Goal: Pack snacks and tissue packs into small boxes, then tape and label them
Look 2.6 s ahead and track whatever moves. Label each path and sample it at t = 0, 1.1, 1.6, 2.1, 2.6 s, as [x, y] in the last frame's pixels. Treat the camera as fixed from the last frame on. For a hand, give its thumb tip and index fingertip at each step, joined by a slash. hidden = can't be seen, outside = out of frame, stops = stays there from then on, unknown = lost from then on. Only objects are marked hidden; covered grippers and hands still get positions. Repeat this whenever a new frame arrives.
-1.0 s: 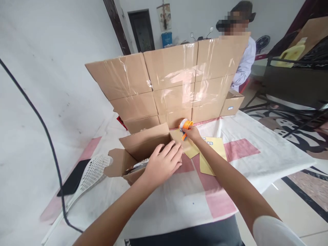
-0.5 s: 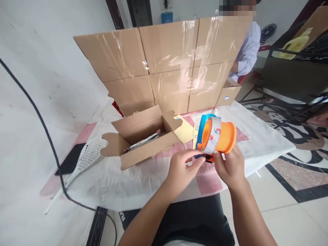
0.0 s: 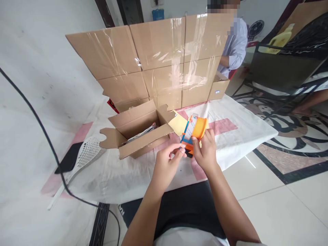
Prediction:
orange and blue tape dispenser: [194, 132] [188, 139] [188, 140] [200, 136] [181, 115]
left hand: [184, 148]/[185, 148] [180, 158]/[175, 159] [182, 157]/[178, 158] [190, 159]/[185, 160] [174, 156]/[169, 156]
right hand: [194, 136]/[194, 140] [191, 131]/[194, 140] [192, 131]/[193, 139] [209, 126]/[205, 134] [182, 121]/[182, 122]

